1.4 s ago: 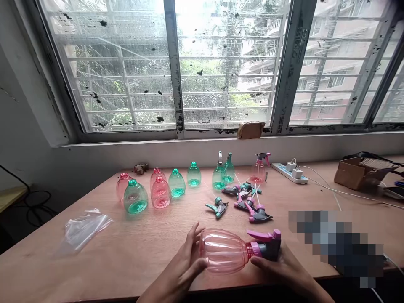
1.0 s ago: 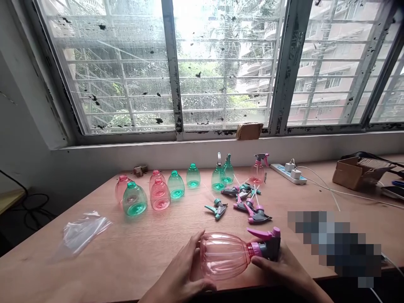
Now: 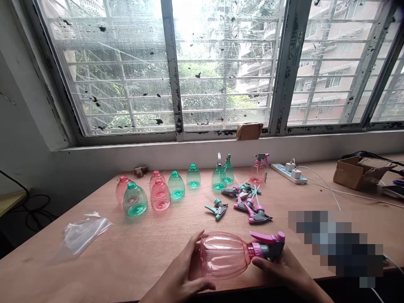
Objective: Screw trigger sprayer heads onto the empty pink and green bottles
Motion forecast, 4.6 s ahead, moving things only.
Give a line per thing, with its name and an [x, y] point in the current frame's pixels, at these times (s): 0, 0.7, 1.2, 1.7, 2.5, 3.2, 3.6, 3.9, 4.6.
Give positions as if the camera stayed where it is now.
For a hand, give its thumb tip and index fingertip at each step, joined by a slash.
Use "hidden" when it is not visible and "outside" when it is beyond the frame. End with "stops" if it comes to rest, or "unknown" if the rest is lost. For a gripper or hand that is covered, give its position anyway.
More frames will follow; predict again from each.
left hand: [215, 289]/[206, 230] [214, 287]/[203, 228] [210, 272]/[204, 230] [208, 271]/[202, 230] [214, 299]/[202, 230] [209, 292]/[202, 233] [214, 301]/[204, 231] [210, 281]/[201, 230] [216, 300]/[204, 231]

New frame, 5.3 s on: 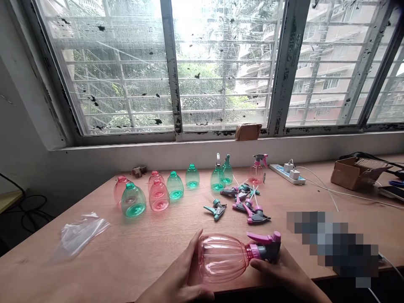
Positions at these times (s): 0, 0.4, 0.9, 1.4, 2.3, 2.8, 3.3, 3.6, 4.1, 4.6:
pink plastic bottle: [222, 258] [222, 260] [222, 259] [222, 259] [223, 260] [223, 259] [224, 259] [223, 257] [226, 267] [224, 262]
left hand: [210, 296]/[202, 229] [211, 291]/[201, 228] [210, 283]/[201, 230] [209, 277]/[202, 230] [210, 291]/[202, 231] [209, 290]/[203, 231] [209, 291]/[203, 231] [207, 280]/[204, 232] [206, 281]/[204, 234] [207, 290]/[203, 234]
right hand: [251, 260]/[243, 248] [250, 260]/[242, 243] [250, 260]/[242, 242] [249, 262]/[242, 242] [250, 263]/[242, 244] [250, 262]/[243, 248] [250, 262]/[241, 241] [249, 263]/[243, 246] [251, 256]/[257, 268] [250, 260]/[256, 271]

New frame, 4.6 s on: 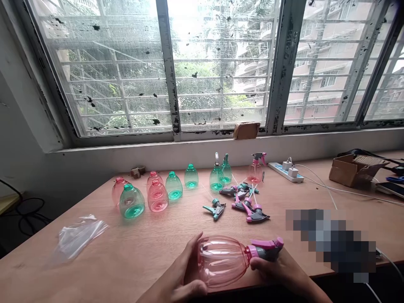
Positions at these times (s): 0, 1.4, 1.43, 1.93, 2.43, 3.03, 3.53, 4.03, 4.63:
pink plastic bottle: [223, 262] [226, 252] [226, 252] [226, 241] [272, 179] stops
pink and grey trigger sprayer head: [268, 249] [267, 235] [267, 235] [262, 224] [280, 160] [267, 160] stops
pink plastic bottle: [157, 197] [157, 197] [157, 197] [157, 197] [157, 197] [157, 197] [157, 197] [178, 217] [204, 244]
left hand: [206, 290]/[202, 234] [211, 276]/[207, 233] [211, 275]/[207, 232] [204, 266]/[198, 226] [211, 287]/[215, 244] [214, 291]/[218, 246] [211, 290]/[218, 247] [188, 247]/[188, 242] [205, 262]/[193, 230]

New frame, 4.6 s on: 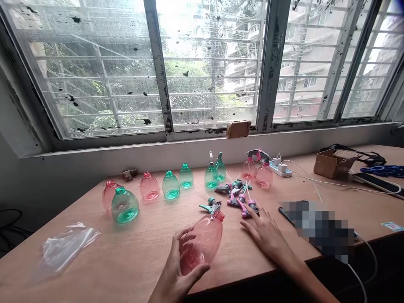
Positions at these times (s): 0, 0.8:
right hand: [243, 221]/[243, 206] [251, 219]/[256, 208]

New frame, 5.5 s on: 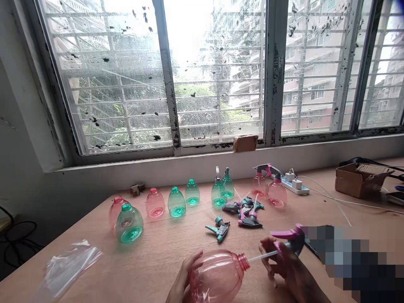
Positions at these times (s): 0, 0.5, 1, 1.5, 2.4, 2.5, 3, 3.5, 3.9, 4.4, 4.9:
pink plastic bottle: hidden hidden [218, 280] [222, 278] [224, 278] [223, 280] [225, 280] [228, 285] [229, 287] stops
pink and grey trigger sprayer head: [292, 240] [266, 249] [267, 260] [271, 264] [274, 266] [275, 267] [272, 263] [274, 260] stops
right hand: [280, 239]/[264, 244] [258, 263]/[253, 245] [254, 279]/[248, 258] [255, 282]/[250, 263] [256, 285]/[252, 268] [256, 287]/[252, 269] [254, 276]/[255, 272] [257, 272]/[254, 267] [258, 272]/[255, 268] [259, 269]/[254, 266] [258, 272]/[254, 268]

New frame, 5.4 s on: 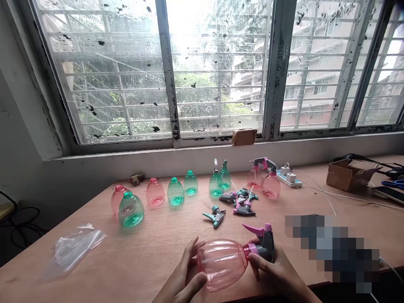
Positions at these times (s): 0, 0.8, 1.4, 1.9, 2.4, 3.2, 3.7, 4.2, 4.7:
left hand: [203, 275]/[199, 237] [212, 301]/[200, 237] [211, 292]/[199, 237] [211, 294]/[199, 238] [212, 298]/[200, 237] [200, 268]/[200, 238] [210, 293]/[202, 239] [208, 297]/[197, 235] [212, 300]/[200, 238]

